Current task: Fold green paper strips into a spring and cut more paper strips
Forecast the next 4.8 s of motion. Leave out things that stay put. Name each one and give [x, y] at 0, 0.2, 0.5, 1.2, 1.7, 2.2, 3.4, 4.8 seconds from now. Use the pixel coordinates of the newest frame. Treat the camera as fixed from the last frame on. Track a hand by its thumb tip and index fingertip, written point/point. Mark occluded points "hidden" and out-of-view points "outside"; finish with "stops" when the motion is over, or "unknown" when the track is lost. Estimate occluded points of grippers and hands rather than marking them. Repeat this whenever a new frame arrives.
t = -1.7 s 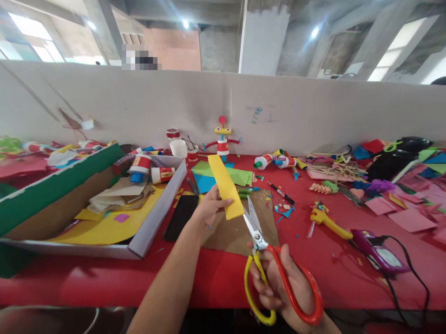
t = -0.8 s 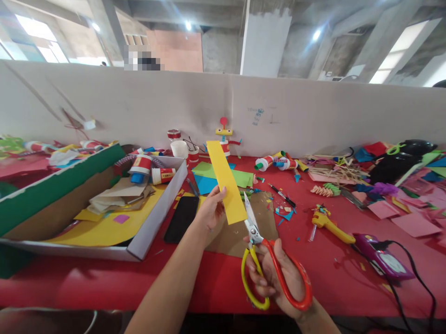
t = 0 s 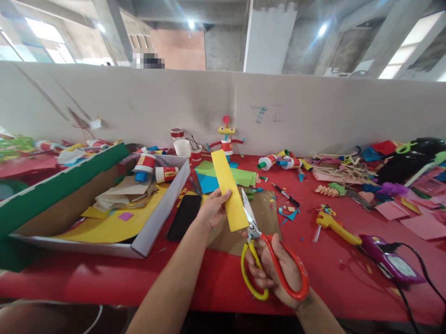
red and yellow scissors: [259, 241] [261, 241] [265, 245] [259, 241] [256, 237] [259, 233] [256, 231] [253, 197]
yellow paper strip: [229, 190] [228, 191] [228, 192] [231, 199] [231, 199] [235, 202] [237, 218] [231, 197]
right hand: [272, 234]/[249, 239] [275, 233]/[251, 238] [282, 237]/[255, 245] [275, 235]/[257, 249] [269, 231]/[253, 246] [273, 228]/[256, 240] [267, 228]/[254, 239] [237, 203]/[244, 194]

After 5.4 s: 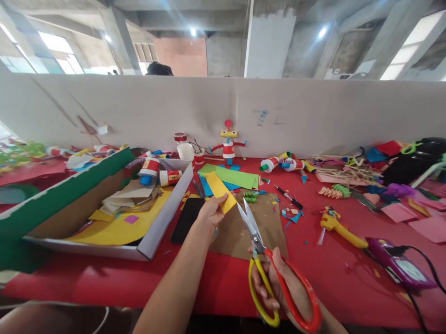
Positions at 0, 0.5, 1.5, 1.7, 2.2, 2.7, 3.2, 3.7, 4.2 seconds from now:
red and yellow scissors: [263, 254] [263, 255] [263, 247] [268, 242] [268, 264] [266, 255] [258, 233] [255, 234] [260, 236]
yellow paper strip: [221, 191] [222, 192] [231, 197] [232, 197] [224, 192] [229, 195] [235, 198] [233, 202] [235, 207]
left hand: [229, 195]/[229, 190] [229, 195]/[230, 191] [238, 199]/[236, 192] [239, 201]/[237, 193] [230, 194]/[230, 189] [234, 196]/[234, 190] [238, 198]/[237, 191] [234, 195]/[232, 192] [239, 201]/[237, 194]
right hand: [265, 257]/[251, 251] [262, 258]/[249, 252] [281, 236]/[253, 244] [286, 234]/[257, 244] [284, 253]/[261, 276] [284, 243]/[258, 260] [273, 220]/[248, 230] [270, 221]/[245, 232] [274, 225]/[255, 242]

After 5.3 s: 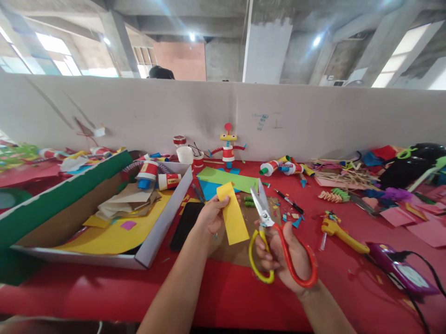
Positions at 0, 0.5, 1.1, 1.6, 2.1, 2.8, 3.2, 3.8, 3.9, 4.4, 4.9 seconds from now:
red and yellow scissors: [270, 229] [254, 185] [240, 179] [251, 181] stops
yellow paper strip: [233, 213] [221, 203] [227, 212] [241, 227] [249, 231] [243, 239] [211, 232] [237, 259] [239, 260] [245, 255] [246, 250]
left hand: [232, 198]/[233, 194] [225, 201]/[220, 197] [226, 202]/[219, 194] [226, 200]/[220, 195] [211, 224]/[199, 211] [186, 238]/[175, 235] [184, 229]/[175, 221] [203, 258]/[197, 240] [205, 255]/[200, 239] [211, 251]/[215, 237] [237, 266]/[240, 251]
right hand: [283, 222]/[257, 227] [255, 188]/[254, 182] [243, 182]/[243, 183] [252, 237]/[247, 222] [280, 232]/[279, 216] [285, 237]/[285, 224] [281, 244]/[278, 231] [282, 262]/[261, 247] [288, 261]/[264, 249] [283, 262]/[271, 254] [283, 260]/[274, 251]

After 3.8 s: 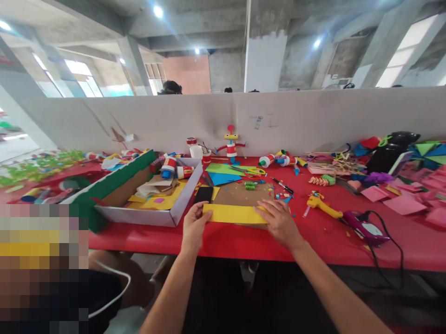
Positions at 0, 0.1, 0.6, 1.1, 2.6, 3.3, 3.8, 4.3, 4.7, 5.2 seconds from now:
yellow paper strip: [236, 214] [238, 218] [243, 217] [244, 215] [245, 213] [242, 214] [243, 214] [245, 215] [246, 214] [244, 210]
left hand: [213, 211]/[208, 203] [214, 213]/[210, 205] [218, 213]/[220, 204] [237, 224]/[239, 217] [237, 221]/[241, 221] [234, 218]/[236, 220] [233, 217]/[234, 219] [231, 217]/[233, 219] [231, 215]/[230, 216] [242, 219]/[244, 220]
right hand: [269, 218]/[253, 207] [274, 220]/[256, 212] [272, 223]/[263, 218] [271, 221]/[265, 216] [265, 219]/[265, 222] [265, 221]/[262, 222] [265, 220]/[266, 222] [268, 219]/[268, 222] [271, 219]/[274, 222] [270, 220]/[269, 221]

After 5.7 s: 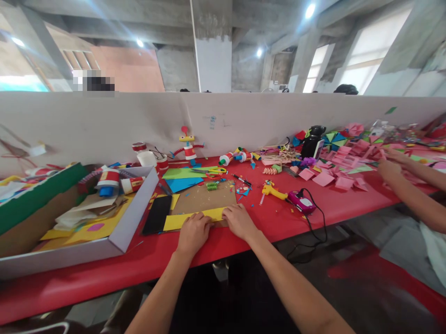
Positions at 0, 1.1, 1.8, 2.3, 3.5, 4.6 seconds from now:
left hand: [209, 222]/[211, 222] [203, 222]/[205, 224] [198, 222]/[192, 224] [185, 225]/[181, 228] [177, 226]/[172, 230] [175, 238]/[172, 226]
right hand: [224, 217]/[223, 218] [220, 218]/[221, 219] [231, 214]/[235, 216] [231, 217]/[236, 216] [236, 217]/[240, 216] [223, 235]/[224, 220]

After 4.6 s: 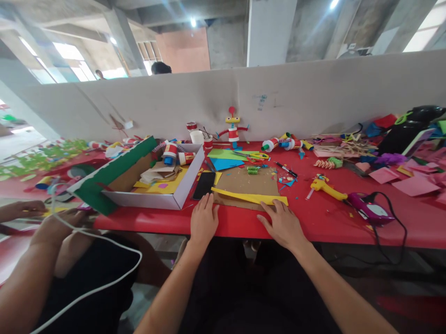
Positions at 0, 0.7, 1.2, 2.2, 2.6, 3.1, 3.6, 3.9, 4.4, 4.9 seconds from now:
left hand: [218, 207]/[215, 196] [254, 217]/[255, 203] [233, 200]/[235, 201] [216, 199]/[219, 197] [249, 216]/[246, 202] [236, 213]/[233, 200] [247, 215]/[243, 201] [240, 213]/[234, 200] [224, 209]/[212, 197] [221, 213]/[220, 198]
right hand: [261, 216]/[263, 203] [262, 217]/[262, 203] [261, 216]/[262, 202] [262, 216]/[263, 203] [262, 216]/[262, 203] [262, 216]/[263, 202] [265, 216]/[265, 202] [273, 215]/[272, 203] [273, 216]/[272, 203] [267, 204]/[267, 196]

